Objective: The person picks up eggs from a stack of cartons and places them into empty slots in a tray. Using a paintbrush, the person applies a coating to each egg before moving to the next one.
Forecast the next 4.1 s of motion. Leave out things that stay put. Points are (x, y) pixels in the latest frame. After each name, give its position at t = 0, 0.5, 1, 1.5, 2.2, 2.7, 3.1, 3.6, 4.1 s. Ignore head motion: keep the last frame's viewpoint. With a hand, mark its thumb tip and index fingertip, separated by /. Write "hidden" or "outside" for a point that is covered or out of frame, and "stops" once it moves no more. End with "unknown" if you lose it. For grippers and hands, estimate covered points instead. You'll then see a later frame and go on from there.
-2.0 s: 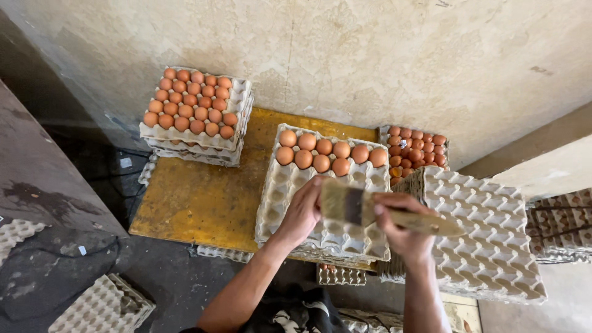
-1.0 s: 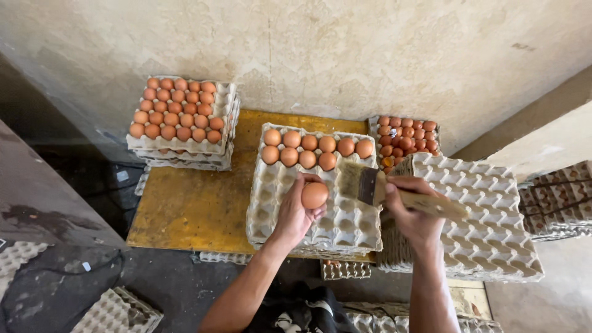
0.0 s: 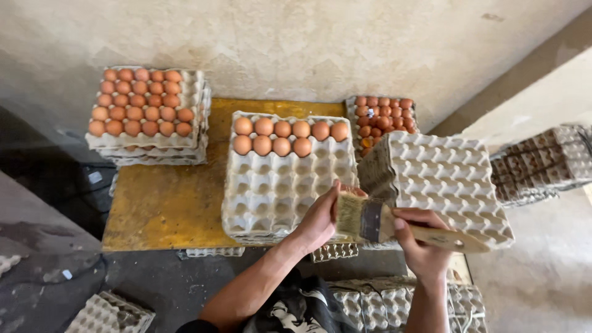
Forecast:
wooden-handled paintbrush: (405, 227) (435, 231) (445, 199) (421, 190) (413, 195) (387, 181) (297, 125) (242, 98) (248, 96)
brown egg: (334, 198) (369, 209) (358, 195) (322, 137) (320, 148) stops
brown egg: (185, 115) (185, 115) (185, 115) (185, 115) (185, 115) (185, 115) (185, 115) (180, 113) (170, 96)
left hand: (335, 183)/(363, 199) (369, 186)/(382, 206) (343, 168)/(365, 185) (330, 154)/(334, 129) (320, 159)/(326, 144) (288, 163)/(293, 149) (186, 147)/(178, 141) (187, 118)/(175, 109) (177, 98)/(171, 90)
right hand: (396, 225)/(399, 214) (430, 222)/(434, 220) (435, 196)/(442, 195) (421, 180)/(423, 180) (412, 188)/(413, 188) (389, 173)/(389, 175) (295, 116)/(296, 118) (240, 90)/(241, 93) (246, 88)/(246, 91)

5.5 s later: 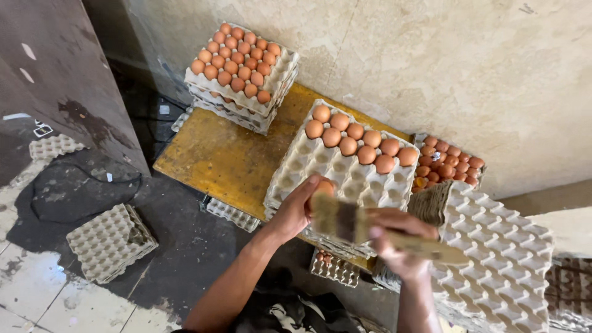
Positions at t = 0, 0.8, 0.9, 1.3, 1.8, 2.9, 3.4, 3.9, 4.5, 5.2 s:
wooden-handled paintbrush: (381, 231) (349, 214) (348, 200) (354, 189) (367, 193) (369, 193) (367, 207) (360, 202) (369, 211) (380, 200)
brown egg: (323, 190) (299, 179) (297, 178) (288, 174) (289, 175) (293, 179) (293, 183) (292, 189) (294, 185) (299, 187)
left hand: (314, 176)/(332, 184) (291, 164)/(317, 179) (286, 163)/(309, 178) (279, 161)/(302, 161) (281, 161)/(299, 162) (283, 163)/(301, 168) (287, 168)/(303, 171) (287, 172)/(307, 184) (286, 166)/(303, 171) (293, 169)/(308, 176)
right hand: (364, 228)/(372, 218) (338, 211)/(340, 202) (335, 199)/(340, 193) (336, 190)/(343, 186) (355, 186)/(361, 183) (356, 185)/(362, 186) (355, 202)/(358, 195) (346, 194)/(354, 193) (350, 202)/(356, 198) (363, 189)/(371, 187)

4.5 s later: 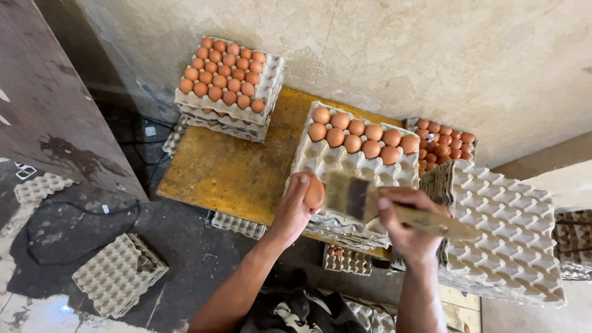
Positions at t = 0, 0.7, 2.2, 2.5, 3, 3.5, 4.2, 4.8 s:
wooden-handled paintbrush: (392, 207) (399, 194) (500, 332) (500, 315) (481, 277) (406, 169) (327, 106) (325, 113)
brown egg: (313, 192) (317, 192) (412, 159) stops
left hand: (303, 175)/(319, 177) (310, 176)/(324, 181) (409, 161)/(423, 160) (406, 167)/(416, 163) (415, 174)/(431, 161) (272, 119)/(272, 121) (258, 113)/(256, 102) (236, 98)/(259, 104)
right hand: (373, 201)/(377, 196) (382, 185)/(388, 182) (513, 332)/outside (518, 319)/(514, 318) (498, 278)/(499, 280) (416, 165)/(412, 157) (329, 102)/(328, 101) (322, 113)/(328, 107)

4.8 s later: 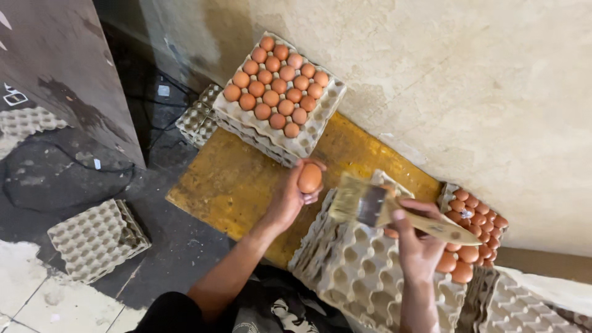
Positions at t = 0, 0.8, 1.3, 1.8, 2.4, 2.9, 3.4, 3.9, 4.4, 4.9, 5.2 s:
wooden-handled paintbrush: (400, 213) (427, 332) outside outside outside outside outside outside outside outside outside
brown egg: (310, 178) (362, 299) (362, 315) (359, 306) (364, 298) (379, 302) (404, 328) outside outside outside outside
left hand: (300, 160)/(323, 174) (355, 293)/(380, 287) (363, 299)/(381, 308) (360, 298)/(376, 299) (362, 287)/(373, 284) (381, 291)/(395, 295) (397, 313)/(421, 318) outside outside outside outside
right hand: (397, 215)/(403, 203) (410, 324)/(422, 312) outside outside (434, 328)/(447, 328) outside outside outside outside outside outside

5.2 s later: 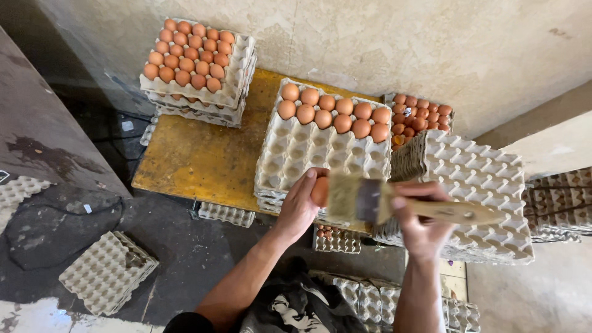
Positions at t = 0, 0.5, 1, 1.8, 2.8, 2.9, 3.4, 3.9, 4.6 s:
wooden-handled paintbrush: (403, 204) (390, 195) (401, 195) (395, 193) (414, 209) (401, 202) (385, 197) (386, 189) (305, 111)
brown egg: (321, 191) (319, 190) (318, 190) (312, 178) (283, 124) (283, 125) (283, 127) (283, 125) hidden
left hand: (308, 168)/(330, 176) (308, 169)/(333, 175) (312, 175)/(330, 176) (302, 158)/(326, 168) (285, 139)/(293, 118) (285, 140)/(293, 120) (283, 139)/(287, 124) (282, 136)/(288, 123) (213, 102)/(208, 89)
right hand: (387, 194)/(394, 187) (371, 194)/(380, 187) (377, 189)/(386, 182) (377, 190)/(385, 183) (415, 208)/(419, 208) (403, 200)/(406, 200) (386, 192)/(387, 192) (387, 185)/(388, 184) (306, 109)/(306, 105)

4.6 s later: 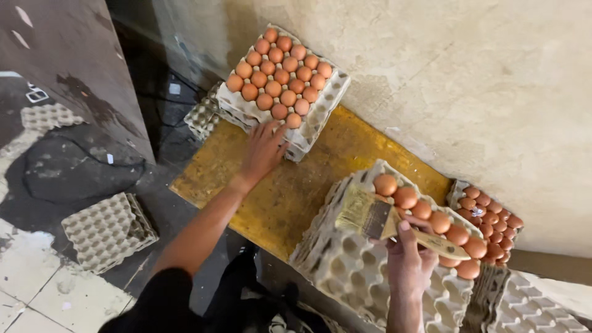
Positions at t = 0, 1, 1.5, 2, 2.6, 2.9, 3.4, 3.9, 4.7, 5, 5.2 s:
wooden-handled paintbrush: (401, 225) (394, 208) outside outside outside outside outside outside outside outside outside
light brown egg: (293, 120) (316, 151) (386, 282) outside outside outside outside outside outside outside outside
left hand: (289, 143)/(289, 128) (313, 136)/(335, 151) (380, 261)/(400, 279) outside outside (394, 312)/(416, 327) (384, 326)/outside (380, 332)/outside (380, 327)/outside outside (380, 330)/outside
right hand: (405, 226)/(404, 217) (396, 206)/(401, 200) outside/(496, 329) outside outside outside outside outside outside outside outside

